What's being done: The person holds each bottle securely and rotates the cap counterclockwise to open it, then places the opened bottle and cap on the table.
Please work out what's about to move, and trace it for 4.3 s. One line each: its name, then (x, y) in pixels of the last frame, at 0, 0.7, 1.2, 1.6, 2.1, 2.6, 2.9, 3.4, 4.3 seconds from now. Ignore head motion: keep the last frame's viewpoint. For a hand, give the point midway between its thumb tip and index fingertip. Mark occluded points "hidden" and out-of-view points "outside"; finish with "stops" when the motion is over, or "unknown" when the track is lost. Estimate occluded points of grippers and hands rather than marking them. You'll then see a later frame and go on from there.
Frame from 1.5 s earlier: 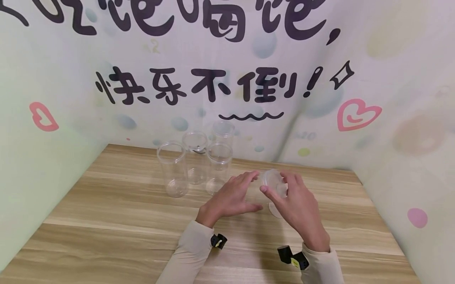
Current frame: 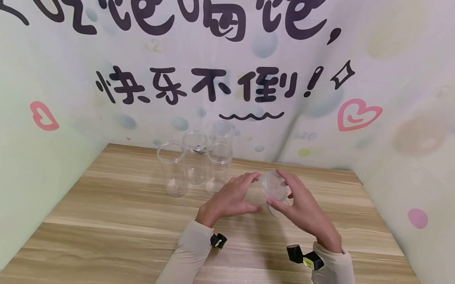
right hand: (271, 184) (273, 188) (273, 188) (272, 183) (275, 174) (270, 177) (270, 177) (272, 179) (271, 182)

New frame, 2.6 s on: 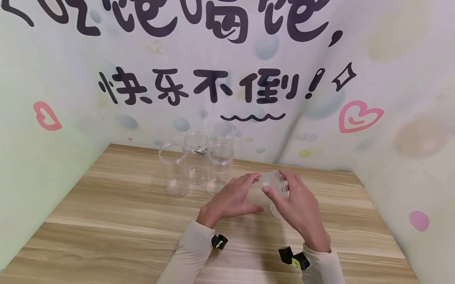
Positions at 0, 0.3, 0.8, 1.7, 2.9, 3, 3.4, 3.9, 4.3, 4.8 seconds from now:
clear plastic jar: (257, 193) (257, 193) (257, 193) (258, 193) (258, 195) (258, 195) (257, 193) (255, 189) (250, 184) (247, 181)
round clear plastic lid: (276, 185) (276, 185) (277, 186) (278, 188) (279, 190) (280, 190) (281, 188) stops
right hand: (271, 178) (272, 178) (273, 180) (272, 183) (273, 187) (273, 187) (275, 186) (280, 181) (279, 182) (276, 183)

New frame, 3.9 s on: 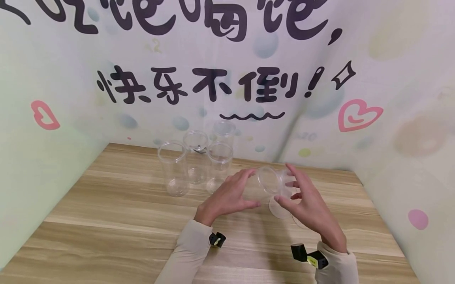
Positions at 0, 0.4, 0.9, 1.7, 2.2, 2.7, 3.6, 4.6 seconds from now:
clear plastic jar: (254, 188) (249, 183) (246, 180) (241, 176) (239, 175) (238, 175) (237, 176) (235, 177)
round clear plastic lid: (284, 185) (283, 186) (281, 185) (273, 190) (270, 191) (269, 190) (265, 193) (261, 195)
left hand: (257, 186) (253, 182) (249, 178) (242, 174) (241, 173) (239, 173) (237, 171) (235, 171)
right hand: (279, 180) (278, 181) (275, 182) (267, 187) (266, 187) (264, 187) (262, 188) (260, 190)

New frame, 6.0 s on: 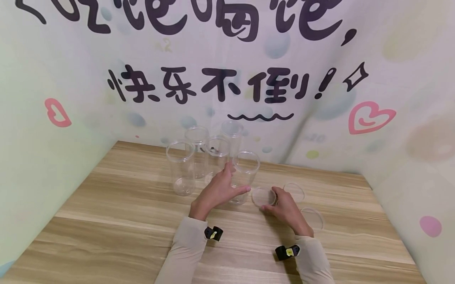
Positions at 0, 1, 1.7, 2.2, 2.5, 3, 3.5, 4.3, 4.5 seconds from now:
left hand: (241, 175) (241, 178) (240, 177) (233, 185) (231, 183) (224, 175) (220, 133) (233, 128) (233, 129)

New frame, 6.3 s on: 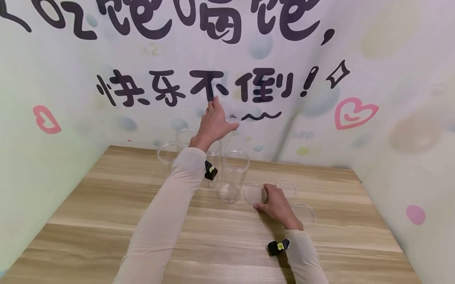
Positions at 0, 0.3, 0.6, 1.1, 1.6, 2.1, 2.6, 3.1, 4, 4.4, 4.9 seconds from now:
clear plastic jar: (225, 130) (226, 123) (228, 117) (228, 103) (230, 99) (237, 120) (234, 144) (227, 167) (227, 187) (230, 195) (235, 200)
round clear plastic lid: (227, 112) (229, 105) (231, 99) (232, 80) (237, 73) (250, 92) (248, 119) (237, 145) (238, 170) (246, 177) (252, 185)
left hand: (227, 110) (229, 106) (230, 99) (232, 81) (240, 74) (252, 94) (250, 119) (240, 145) (241, 171) (248, 179) (251, 184)
right hand: (259, 195) (258, 195) (259, 195) (258, 195) (258, 195) (258, 194) (258, 194) (260, 191) (269, 174) (270, 171) (251, 184)

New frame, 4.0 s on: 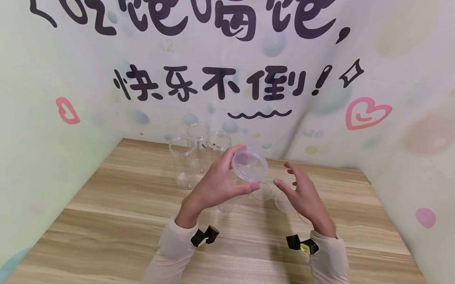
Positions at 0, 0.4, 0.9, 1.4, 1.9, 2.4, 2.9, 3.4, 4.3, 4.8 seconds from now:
clear plastic jar: (238, 181) (240, 190) (244, 194) (246, 193) (250, 191) (254, 188) (252, 188) (252, 188) (250, 188) (248, 191)
round clear plastic lid: (250, 165) (256, 172) (262, 180) (264, 180) (269, 178) (274, 176) (271, 176) (271, 177) (268, 178) (265, 182)
left hand: (252, 167) (258, 174) (261, 179) (262, 181) (264, 182) (265, 185) (263, 187) (262, 188) (258, 188) (255, 191)
right hand: (278, 171) (280, 167) (261, 179) (258, 177) (263, 175) (270, 173) (267, 174) (265, 176) (262, 177) (261, 181)

